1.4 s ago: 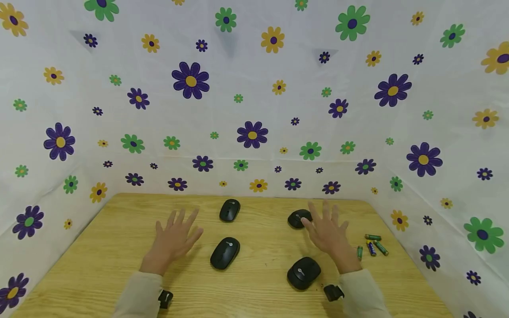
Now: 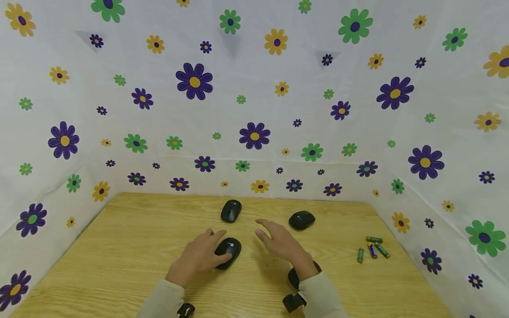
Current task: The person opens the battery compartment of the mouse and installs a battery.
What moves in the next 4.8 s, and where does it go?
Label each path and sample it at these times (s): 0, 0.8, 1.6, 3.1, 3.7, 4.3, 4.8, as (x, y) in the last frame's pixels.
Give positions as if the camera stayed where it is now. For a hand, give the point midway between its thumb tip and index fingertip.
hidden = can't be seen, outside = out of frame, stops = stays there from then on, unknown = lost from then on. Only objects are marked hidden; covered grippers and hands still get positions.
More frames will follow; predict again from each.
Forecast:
black wireless mouse: (228, 253) (229, 250) (235, 245) (240, 239) (239, 242) (240, 244) (242, 246)
left hand: (231, 241) (233, 248) (240, 241) (239, 232) (241, 238) stops
right hand: (257, 223) (255, 228) (249, 235) (247, 234) (248, 231) stops

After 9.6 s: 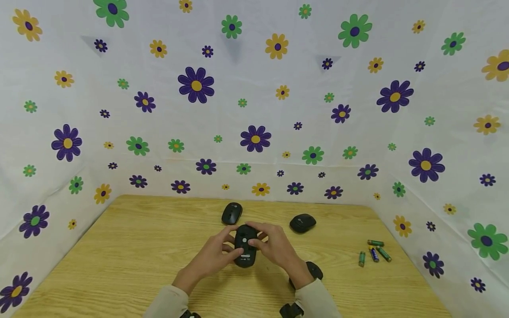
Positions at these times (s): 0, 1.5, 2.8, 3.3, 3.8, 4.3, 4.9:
black wireless mouse: (245, 247) (244, 246) (220, 234) (218, 232) (218, 233) (220, 235) (228, 238)
black battery cover: (250, 231) (251, 226) (246, 241) (242, 251) (242, 258) (244, 262) (244, 263)
left hand: (245, 236) (244, 236) (220, 224) (217, 223) (217, 224) (220, 225) (228, 228)
right hand: (249, 229) (252, 224) (248, 237) (245, 248) (245, 255) (247, 258) (248, 260)

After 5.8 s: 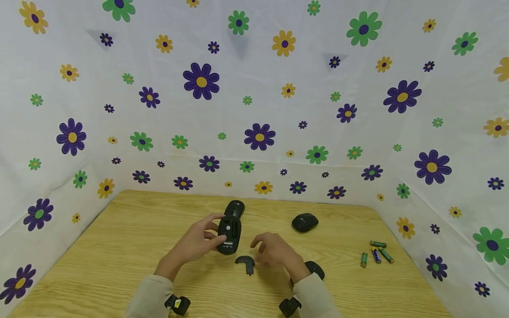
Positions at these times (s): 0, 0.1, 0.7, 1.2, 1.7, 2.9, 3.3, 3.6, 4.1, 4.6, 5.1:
green AA battery: (364, 259) (364, 259) (364, 259) (364, 259) (364, 259) (364, 259) (364, 259) (363, 261) (362, 261) (358, 258) (346, 244)
right hand: (254, 251) (257, 247) (289, 236) (315, 234) (342, 238) (358, 247) (359, 248) (360, 249) (359, 252) (356, 249) (341, 235)

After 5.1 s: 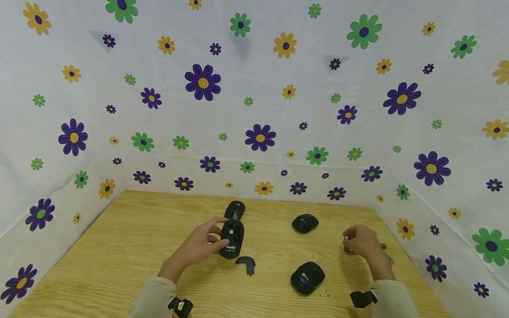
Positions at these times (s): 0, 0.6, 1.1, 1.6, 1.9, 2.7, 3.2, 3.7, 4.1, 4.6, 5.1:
green AA battery: (347, 245) (320, 232) (296, 228) (280, 227) (272, 227) (257, 228) (249, 231) (242, 233) (241, 234) stops
right hand: (342, 236) (315, 225) (293, 221) (278, 220) (270, 221) (255, 222) (247, 224) (241, 224) (240, 226) (240, 227) (239, 223)

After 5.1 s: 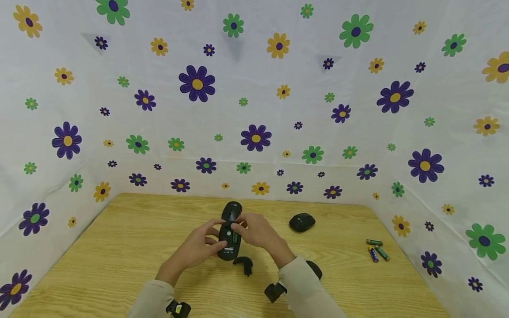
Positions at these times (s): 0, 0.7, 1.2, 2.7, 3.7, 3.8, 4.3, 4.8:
black wireless mouse: (229, 241) (230, 241) (230, 242) (226, 239) (212, 252) (210, 253) (206, 255) (203, 256)
green AA battery: (235, 237) (236, 237) (236, 237) (232, 235) (216, 246) (214, 246) (211, 248) (209, 248)
left hand: (230, 230) (231, 230) (231, 230) (227, 229) (214, 240) (213, 241) (209, 242) (208, 242)
right hand: (235, 223) (235, 225) (236, 226) (232, 226) (220, 238) (218, 238) (214, 241) (212, 241)

